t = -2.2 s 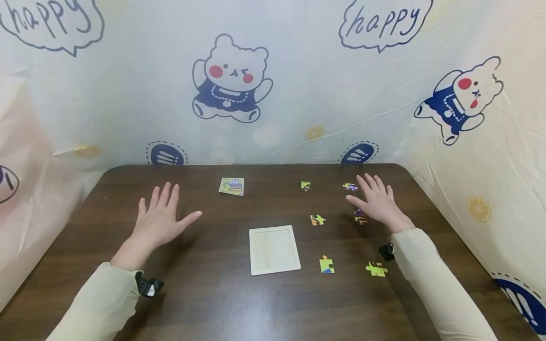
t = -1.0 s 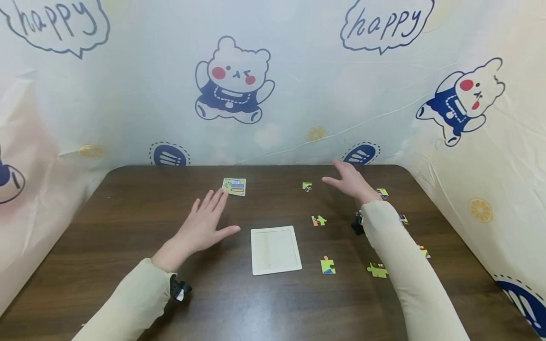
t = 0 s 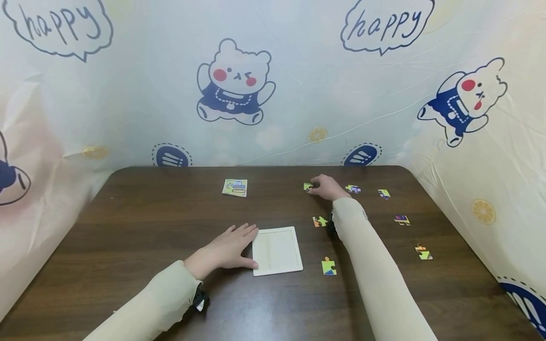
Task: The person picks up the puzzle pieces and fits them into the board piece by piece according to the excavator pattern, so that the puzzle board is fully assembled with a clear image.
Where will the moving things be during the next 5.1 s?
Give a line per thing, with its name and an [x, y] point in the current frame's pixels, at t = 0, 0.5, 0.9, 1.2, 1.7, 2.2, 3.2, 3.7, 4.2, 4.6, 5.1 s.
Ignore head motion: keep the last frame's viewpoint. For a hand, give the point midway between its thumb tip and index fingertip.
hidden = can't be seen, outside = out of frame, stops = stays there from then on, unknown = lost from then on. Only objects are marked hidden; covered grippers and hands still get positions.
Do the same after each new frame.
green corner puzzle piece with excavator arm: [308, 188] [307, 188] [309, 189] [303, 190] [278, 211] [264, 239] stops
right hand: [303, 187] [303, 189] [305, 190] [299, 190] [274, 211] [260, 237] [257, 242] [264, 229] [307, 191] [341, 182] [350, 190]

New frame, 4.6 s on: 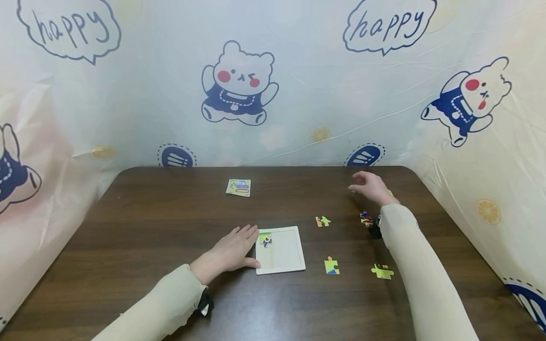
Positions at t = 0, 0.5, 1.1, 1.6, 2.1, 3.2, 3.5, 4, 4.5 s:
green puzzle piece with blue cab window: [356, 189] [356, 189] [356, 191] [352, 192] [325, 191] [277, 236] stops
right hand: [344, 182] [353, 190] [352, 193] [349, 194] [322, 194] [272, 237] [271, 238] stops

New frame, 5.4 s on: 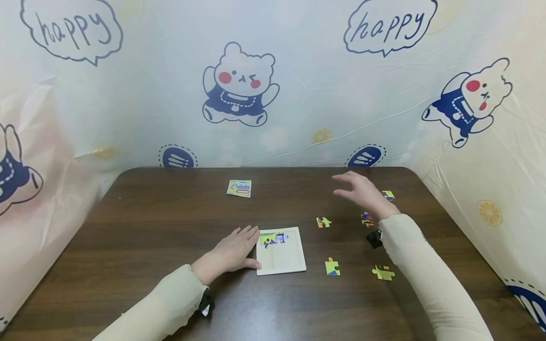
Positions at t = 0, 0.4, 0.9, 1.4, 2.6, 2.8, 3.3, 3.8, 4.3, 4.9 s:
green corner puzzle piece with cab rear: [389, 195] [389, 195] [389, 195] [389, 196] [385, 201] [376, 198] [342, 194] [308, 214] [292, 235] [291, 237]
right hand: [326, 185] [359, 176] [379, 183] [383, 197] [380, 204] [371, 201] [337, 198] [302, 218] [287, 238] [282, 242]

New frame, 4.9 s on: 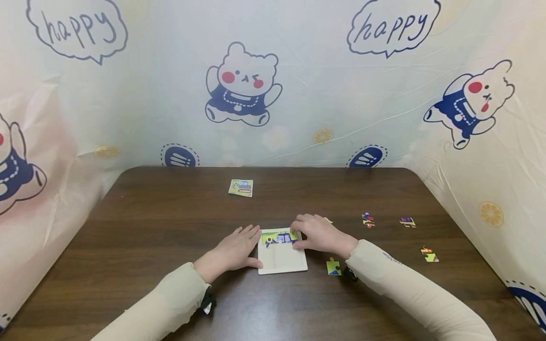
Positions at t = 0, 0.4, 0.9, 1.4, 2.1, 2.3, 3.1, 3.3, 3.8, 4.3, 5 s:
green and orange puzzle piece: [328, 221] [328, 221] [328, 221] [328, 221] [328, 221] [325, 222] [325, 222] [318, 222] [280, 244] [269, 251] [270, 251]
right hand: [284, 241] [283, 242] [282, 242] [281, 243] [308, 223] [315, 223] [321, 224] [314, 224] [278, 244] [266, 253] [263, 254]

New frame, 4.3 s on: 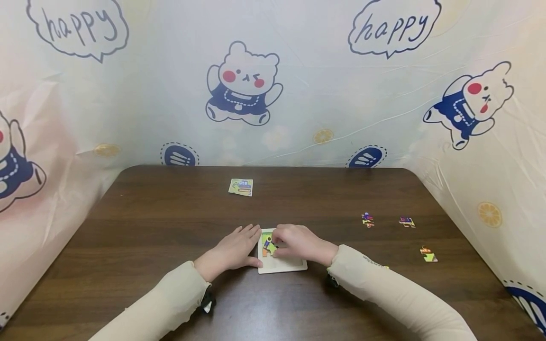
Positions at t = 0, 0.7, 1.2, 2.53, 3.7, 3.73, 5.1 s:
purple and red puzzle piece: [368, 220] [368, 220] [368, 220] hidden [369, 220] [368, 220] [294, 241]
right hand: [266, 252] [263, 253] [262, 253] [324, 215] [364, 223] [364, 223] [289, 242]

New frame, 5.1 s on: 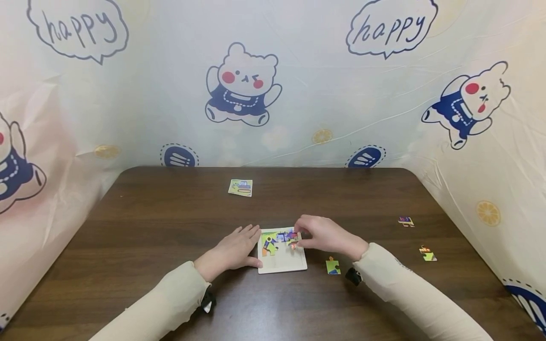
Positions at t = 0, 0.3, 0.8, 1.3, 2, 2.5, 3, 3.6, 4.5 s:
purple and red puzzle piece: [293, 241] [284, 250] stops
right hand: [288, 241] [280, 250] [277, 250] [274, 253] [283, 242] [333, 215] [385, 210] [402, 223] [405, 226]

